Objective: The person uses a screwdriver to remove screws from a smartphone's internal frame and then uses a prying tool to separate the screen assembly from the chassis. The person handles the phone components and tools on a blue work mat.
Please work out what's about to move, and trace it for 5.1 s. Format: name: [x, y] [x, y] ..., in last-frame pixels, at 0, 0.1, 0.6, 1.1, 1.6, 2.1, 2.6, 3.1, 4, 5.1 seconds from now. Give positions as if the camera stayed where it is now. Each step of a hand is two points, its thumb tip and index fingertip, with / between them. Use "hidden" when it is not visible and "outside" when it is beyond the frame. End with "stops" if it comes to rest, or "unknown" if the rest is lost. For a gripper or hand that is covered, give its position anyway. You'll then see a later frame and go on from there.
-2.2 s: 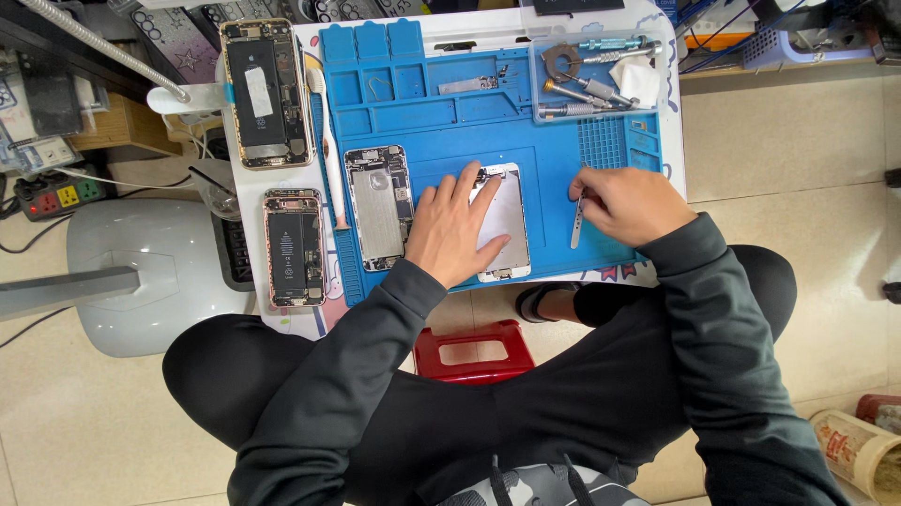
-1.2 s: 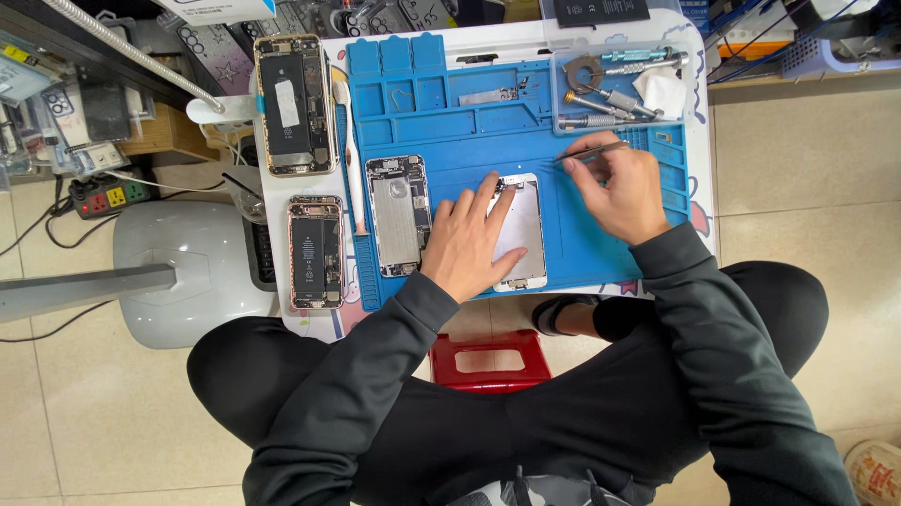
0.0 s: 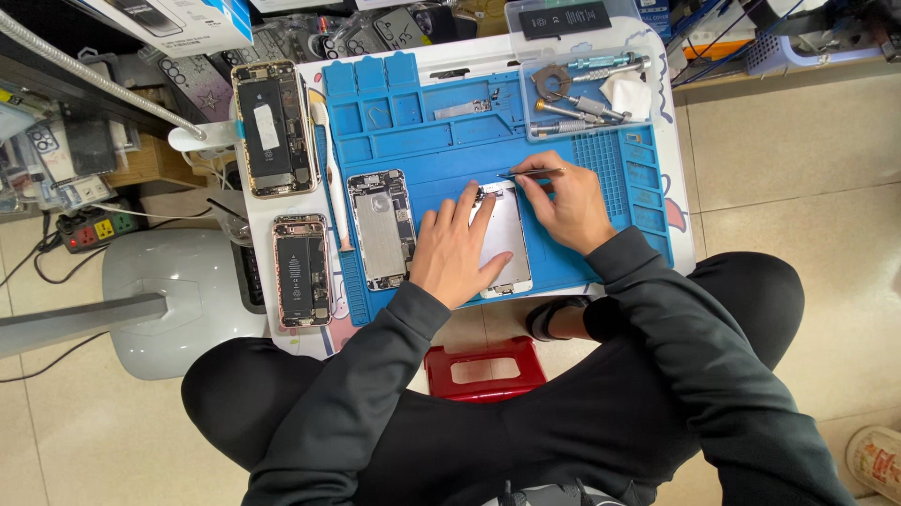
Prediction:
metal tweezers: [534, 174] [535, 176] [558, 173] [720, 163] [702, 155] [695, 153] [541, 175] [540, 151] [536, 139] [536, 139]
silver precision screwdriver: [588, 105] [588, 105] [588, 105] [588, 105] [588, 105] [588, 105] [588, 105] [588, 105] [583, 97] [519, 164]
right hand: [521, 175]/[520, 168] [521, 175]/[520, 169] [539, 170]/[538, 165] [695, 156]/[701, 149] [677, 153]/[680, 145] [664, 150]/[670, 145] [576, 163]/[569, 157] [572, 162]/[570, 167] [586, 108]/[591, 93] [502, 169]/[506, 167]

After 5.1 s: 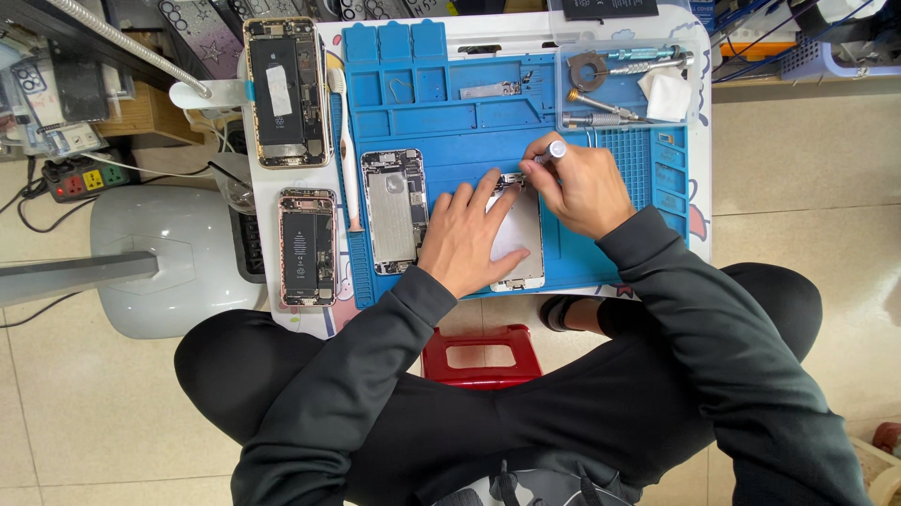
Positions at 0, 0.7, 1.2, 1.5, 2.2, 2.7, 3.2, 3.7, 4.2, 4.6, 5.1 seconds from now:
silver precision screwdriver: [545, 157] [538, 164] [534, 162] [530, 170] [527, 176] [529, 174] [528, 176] [533, 168] [546, 158] [598, 125] [641, 96]
right hand: [527, 161]/[532, 158] [518, 163]/[523, 161] [524, 165]/[519, 149] [522, 169]/[522, 154] [532, 161]/[531, 157] [537, 165]/[528, 153] [538, 160]/[528, 151] [528, 165]/[527, 151] [538, 160]/[538, 143] [572, 126]/[591, 124] [637, 101]/[641, 89]

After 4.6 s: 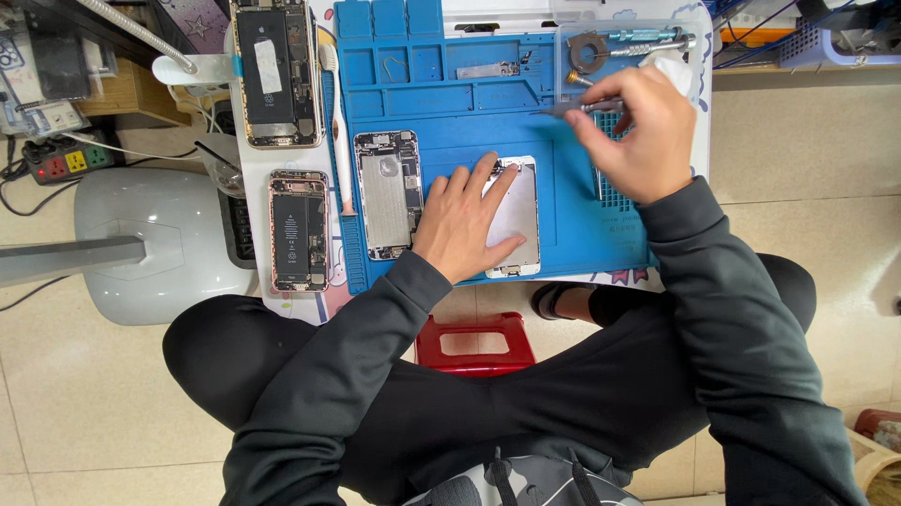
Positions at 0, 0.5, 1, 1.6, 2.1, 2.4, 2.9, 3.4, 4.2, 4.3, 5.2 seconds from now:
metal tweezers: [597, 180] [597, 180] [597, 180] [570, 167] [581, 140] [568, 142] [568, 139] [564, 140] [571, 135] [572, 133] [566, 146]
silver precision screwdriver: [598, 107] [642, 78] [625, 85] stops
left hand: [524, 236]/[512, 166] [524, 237]/[512, 167] [520, 242]/[511, 171] [519, 243]/[511, 173] [519, 243]/[511, 176] [522, 240]/[514, 172] [522, 241]/[514, 170] [523, 242]/[514, 170] [523, 240]/[515, 170] [523, 241]/[515, 171] [502, 187]/[507, 185]
right hand: [571, 107]/[591, 106] [638, 83]/[642, 71] [599, 118]/[602, 106] [574, 155]/[576, 127] [543, 142]/[542, 141] [536, 146]/[534, 147] [537, 146]/[534, 148] [535, 145]/[532, 152] [539, 142]/[531, 149] [540, 142]/[532, 148] [530, 159]/[524, 169]

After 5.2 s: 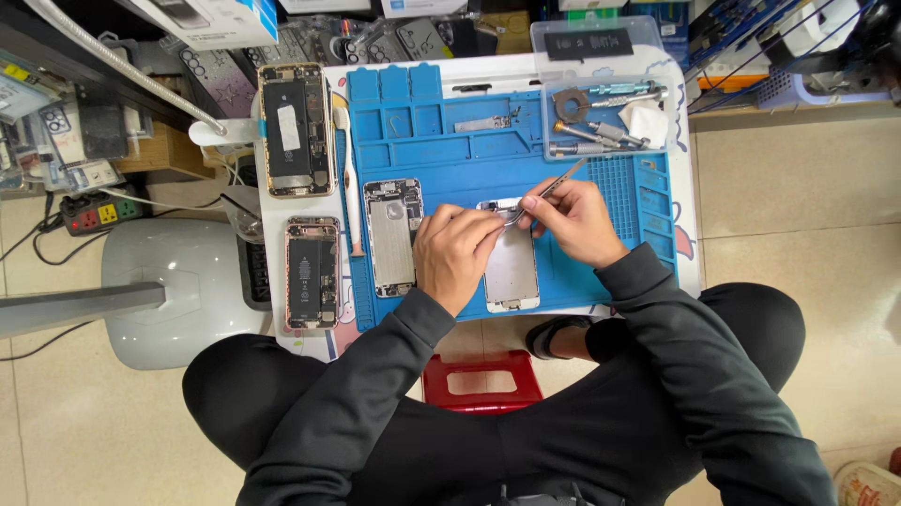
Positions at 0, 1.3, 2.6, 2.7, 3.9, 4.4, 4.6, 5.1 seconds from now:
metal tweezers: [552, 187] [558, 255] [708, 174] [735, 168] [729, 167] [659, 198] [620, 199] [604, 199]
left hand: [498, 225]/[503, 223] [503, 227]/[508, 221] [514, 247]/[504, 212] [515, 247]/[504, 211] [516, 248]/[506, 211] [515, 250]/[507, 213] stops
right hand: [523, 199]/[518, 208] [528, 236]/[524, 236] [641, 160]/[644, 156] [669, 160]/[671, 158] [683, 167]/[680, 164] [620, 178]/[609, 171] [600, 189]/[598, 173] [610, 204]/[600, 172]

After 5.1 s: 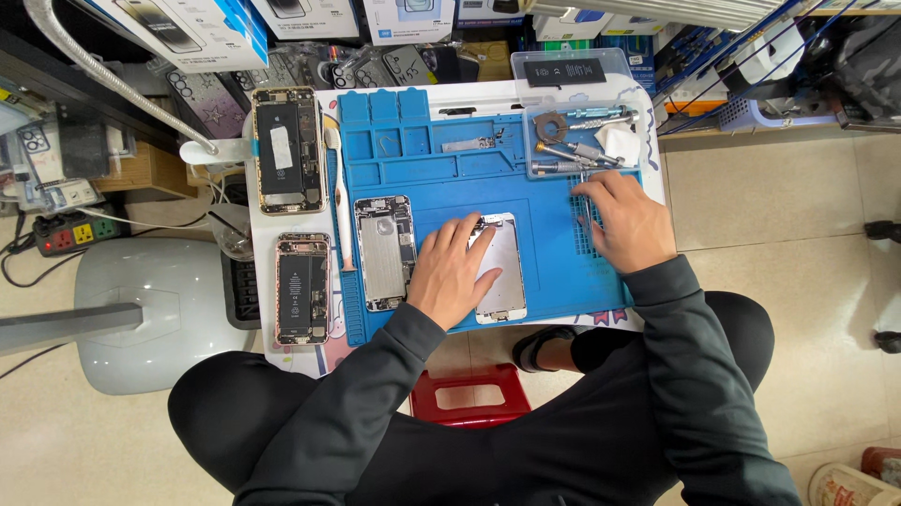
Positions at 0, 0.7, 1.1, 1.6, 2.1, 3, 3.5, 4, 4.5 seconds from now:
metal tweezers: [587, 216] [540, 189] stops
silver precision screwdriver: [587, 152] [587, 152] [594, 152] [596, 160] [517, 193] [525, 186] [514, 198] [516, 200] [505, 206]
right hand: [590, 222]/[580, 192] [611, 149]/[611, 143] [587, 155]/[593, 148] [570, 161]/[579, 147] [508, 195]/[507, 189] [512, 193]/[512, 187] [500, 204]/[495, 198] [500, 208]/[497, 201] [494, 213]/[493, 204]

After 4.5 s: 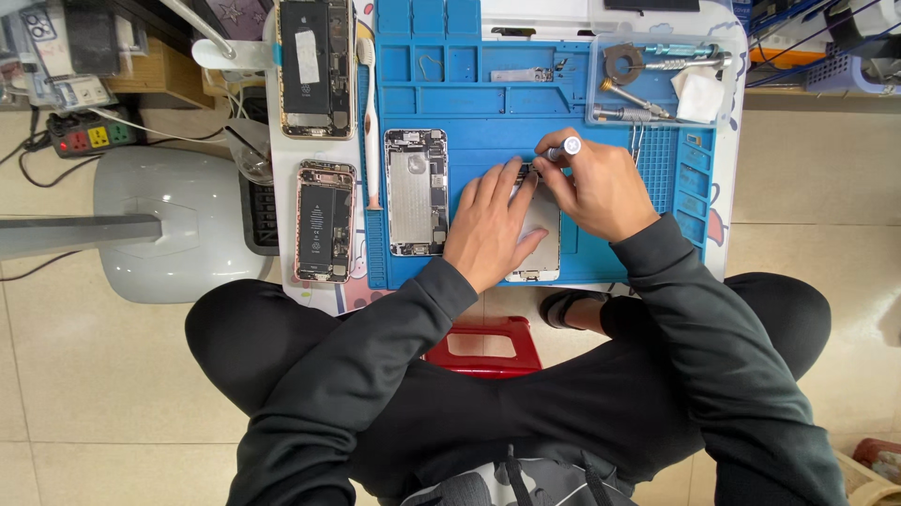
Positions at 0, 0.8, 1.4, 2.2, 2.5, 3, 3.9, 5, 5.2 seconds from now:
silver precision screwdriver: [558, 152] [551, 153] [534, 164] [539, 163] [539, 159] [536, 162] [544, 161] [628, 119] [616, 124]
left hand: [545, 232]/[533, 179] [547, 232]/[537, 181] [545, 234]/[535, 178] [544, 234]/[535, 179] [543, 234]/[535, 180] [544, 234]/[534, 180] [543, 234]/[535, 181] [522, 206]/[523, 176] [524, 192]/[523, 162]
right hand: [544, 159]/[545, 149] [537, 158]/[547, 135] [536, 160]/[543, 157] [550, 146]/[544, 129] [547, 147]/[542, 135] [543, 153]/[546, 147] [544, 159]/[546, 147] [605, 127]/[632, 92] [596, 132]/[617, 98]

